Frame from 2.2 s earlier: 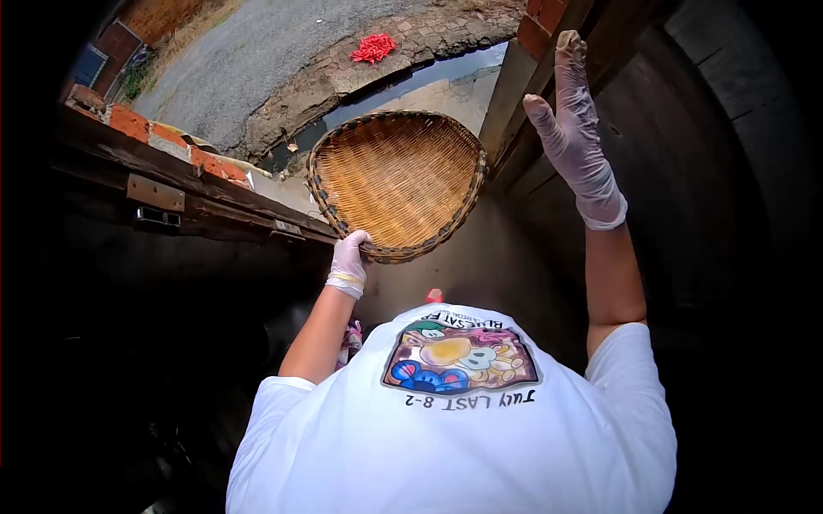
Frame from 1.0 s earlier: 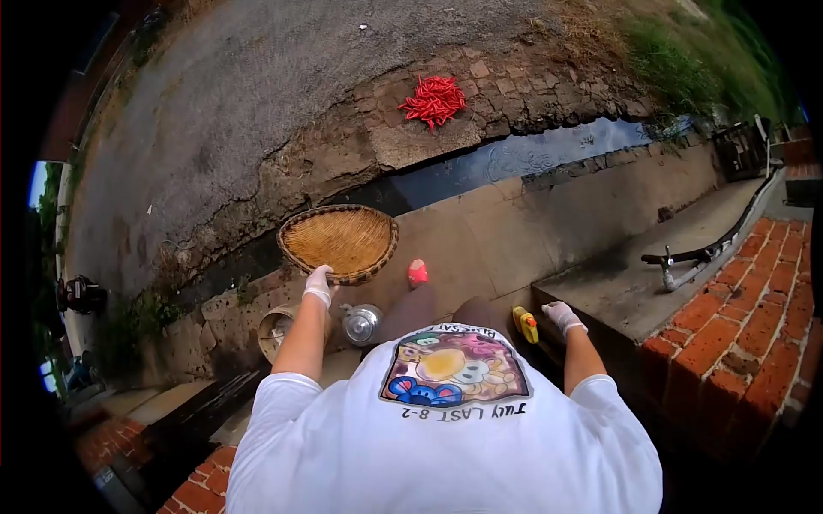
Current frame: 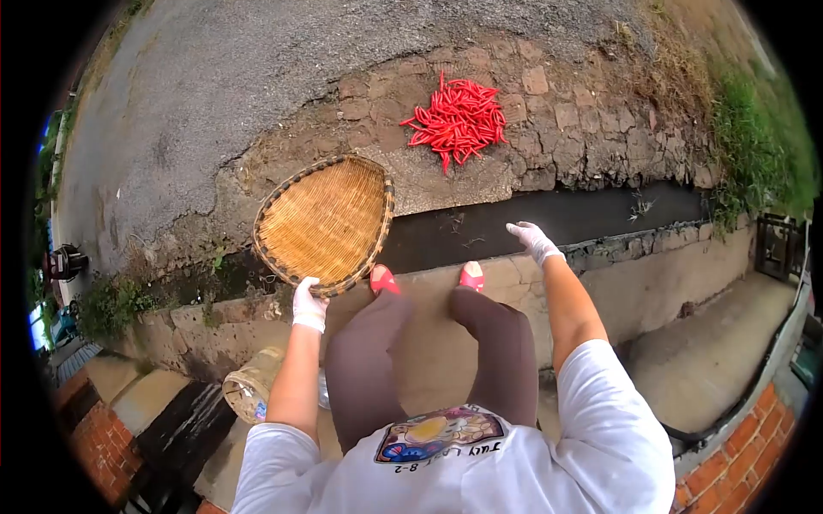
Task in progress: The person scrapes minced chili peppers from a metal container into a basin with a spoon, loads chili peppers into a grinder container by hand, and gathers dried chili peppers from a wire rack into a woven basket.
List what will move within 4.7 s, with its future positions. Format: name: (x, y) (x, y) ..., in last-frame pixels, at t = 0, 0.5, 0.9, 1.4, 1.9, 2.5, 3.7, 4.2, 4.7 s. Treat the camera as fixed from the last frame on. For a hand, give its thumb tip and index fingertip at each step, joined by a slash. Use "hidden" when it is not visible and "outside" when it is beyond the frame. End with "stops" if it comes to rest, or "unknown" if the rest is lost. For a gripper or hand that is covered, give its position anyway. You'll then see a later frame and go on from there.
woven bamboo basket: (324, 224) (320, 192) (322, 185) (329, 172) (378, 136) (403, 142) (400, 145) (397, 148) (396, 152)
round wire rack (fan guard): (459, 122) (459, 122) (459, 122) (477, 125) (521, 100) (480, 133) (457, 134) (454, 129) (456, 127)
pile of red chili peppers: (458, 120) (458, 120) (458, 120) (473, 120) (521, 94) (478, 129) (419, 144) (413, 143) (409, 147)
left hand: (315, 278)/(313, 278) (310, 231)/(306, 230) (308, 224)/(304, 223) (316, 210)/(312, 209) (358, 165)/(356, 165) (400, 173)/(401, 169) (395, 175)/(395, 174) (398, 178)/(390, 180) (396, 186)/(391, 181)
right hand: (506, 226)/(517, 224) (483, 172)/(479, 176) (479, 182)/(481, 164) (501, 179)/(502, 159) (559, 171)/(558, 147) (532, 190)/(529, 168) (505, 158)/(502, 150) (497, 138)/(496, 139) (499, 136)/(499, 133)

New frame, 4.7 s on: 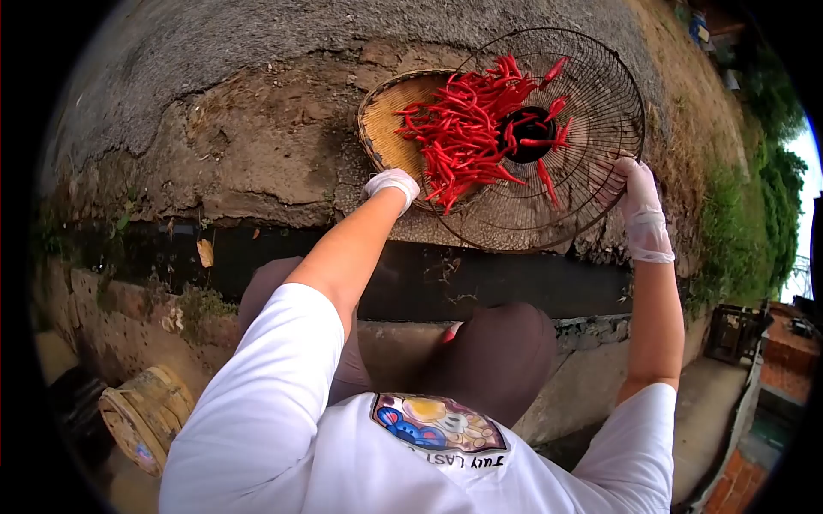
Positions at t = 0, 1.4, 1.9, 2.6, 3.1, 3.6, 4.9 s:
round wire rack (fan guard): (527, 135) (529, 130) (530, 133) (526, 135) (541, 146) (540, 142) (539, 140)
pile of red chili peppers: (468, 131) (443, 128) (436, 131) (428, 136) (432, 142) (420, 133) (420, 133)
left hand: (406, 189)/(396, 182) (411, 145)/(414, 126) (461, 126)/(467, 100) (426, 139)/(436, 127) (422, 151)/(435, 134) (476, 220)/(502, 189) (460, 200)/(481, 174)
right hand: (618, 159)/(612, 156) (622, 170)/(614, 156) (620, 170)/(613, 158) (622, 175)/(615, 163) (635, 173)/(629, 164) (631, 151)/(625, 152) (633, 143)/(624, 145)

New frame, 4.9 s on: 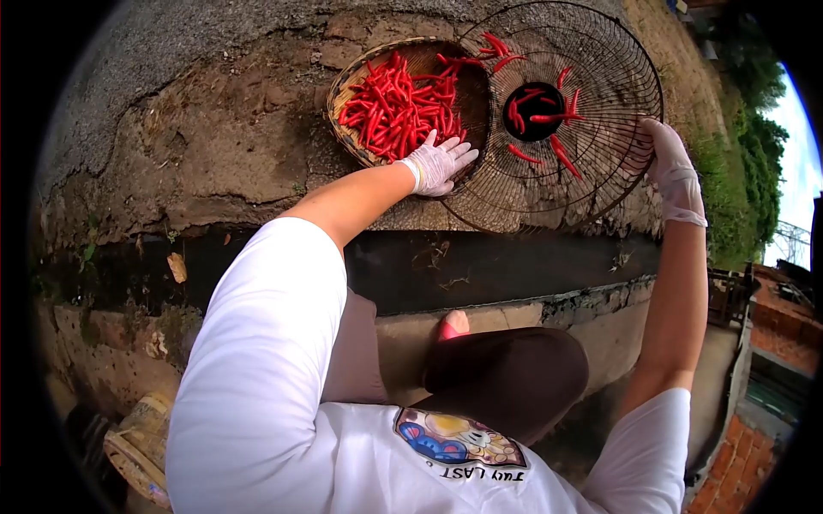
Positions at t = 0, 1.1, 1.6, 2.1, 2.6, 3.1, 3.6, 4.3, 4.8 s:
round wire rack (fan guard): (536, 112) (539, 111) (544, 114) (550, 119) (555, 123) (556, 118) stops
left hand: (449, 181)/(470, 150) (491, 158)/(507, 138) (461, 121)/(477, 83) (542, 176)/(548, 160) (476, 123)/(485, 110) (534, 158)/(520, 170) (569, 120)/(559, 95) (550, 117)/(542, 113) (554, 72)/(542, 66)
right hand: (645, 118)/(635, 120) (636, 113)/(630, 118) (632, 124)/(635, 111) (636, 134)/(635, 121) (639, 131)/(637, 120) (638, 128)/(637, 121) (633, 123)/(633, 115) (630, 126)/(630, 117) (632, 131)/(633, 117)

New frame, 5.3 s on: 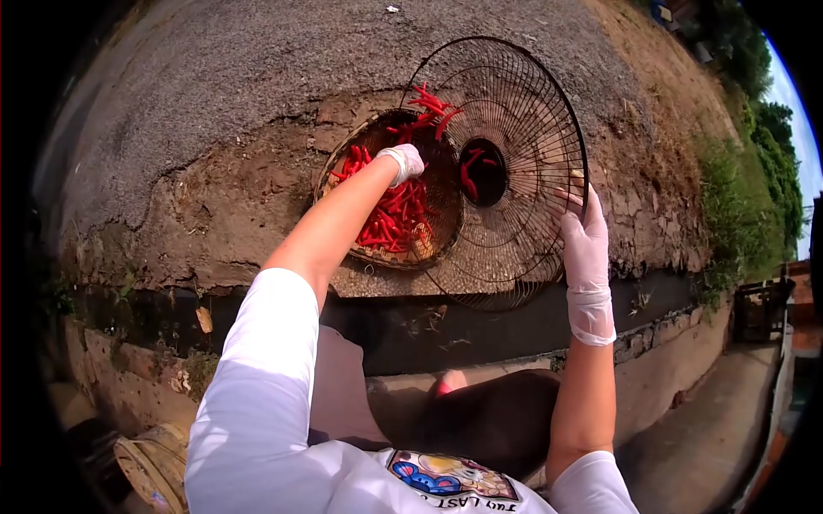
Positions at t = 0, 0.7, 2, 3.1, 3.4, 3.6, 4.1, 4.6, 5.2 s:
left hand: (408, 169)/(407, 169) (435, 98)/(424, 103) (425, 134)/(421, 143) (440, 141)/(432, 133) (449, 146)/(441, 143) (409, 183)/(403, 177) (470, 183)/(453, 168) (458, 178)/(446, 163) (439, 168)/(438, 159)

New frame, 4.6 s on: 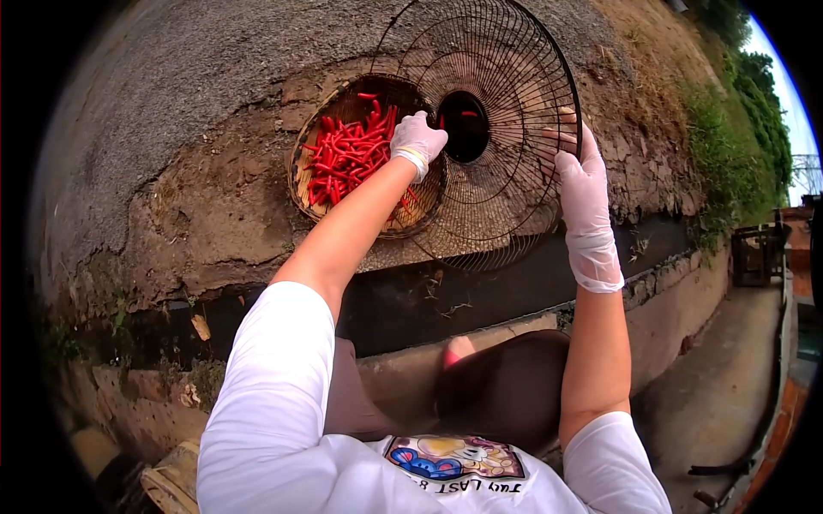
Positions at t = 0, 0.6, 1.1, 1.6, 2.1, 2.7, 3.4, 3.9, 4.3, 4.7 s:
left hand: (436, 134)/(422, 121) (414, 127)/(412, 118) (453, 127)/(446, 122) (360, 158)/(361, 151) (403, 192)/(414, 170) (381, 180)/(380, 164) (394, 187)/(400, 169) (397, 185)/(394, 174) (397, 175)/(400, 164) (380, 156)/(373, 149)
right hand: (558, 154)/(563, 117) (559, 156)/(564, 119) (563, 151)/(564, 121) (577, 132)/(581, 115) (606, 132)/(603, 115) (604, 135)/(600, 121) (596, 137)/(597, 119) (610, 136)/(606, 120) (621, 137)/(615, 120) (610, 137)/(605, 124)

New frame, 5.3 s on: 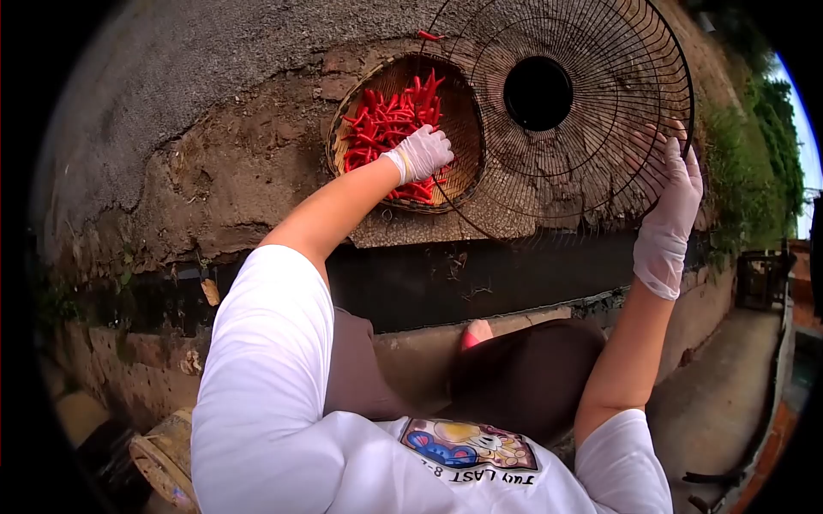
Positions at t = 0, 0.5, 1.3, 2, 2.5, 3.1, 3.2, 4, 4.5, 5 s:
round wire rack (fan guard): (539, 94) (542, 107) (526, 101) (540, 101) (544, 95) (550, 99) (550, 97) (548, 89) (552, 102) (536, 116)
left hand: (439, 161)/(441, 157) (419, 127)/(421, 98) (426, 141)/(428, 114) (393, 122)/(396, 110) (410, 125)/(420, 106) (416, 112)/(422, 105) (414, 106)/(420, 99) (431, 109)/(431, 90) (403, 79)/(398, 82) (414, 107)/(420, 100)
right hand: (675, 138)/(668, 126) (672, 142)/(664, 135) (666, 137)/(658, 125) (669, 137)/(663, 124) (688, 145)/(677, 131) (691, 150)/(677, 139) (692, 150)/(679, 139) (690, 148)/(680, 137) (684, 150)/(672, 143) (680, 151)/(666, 143)

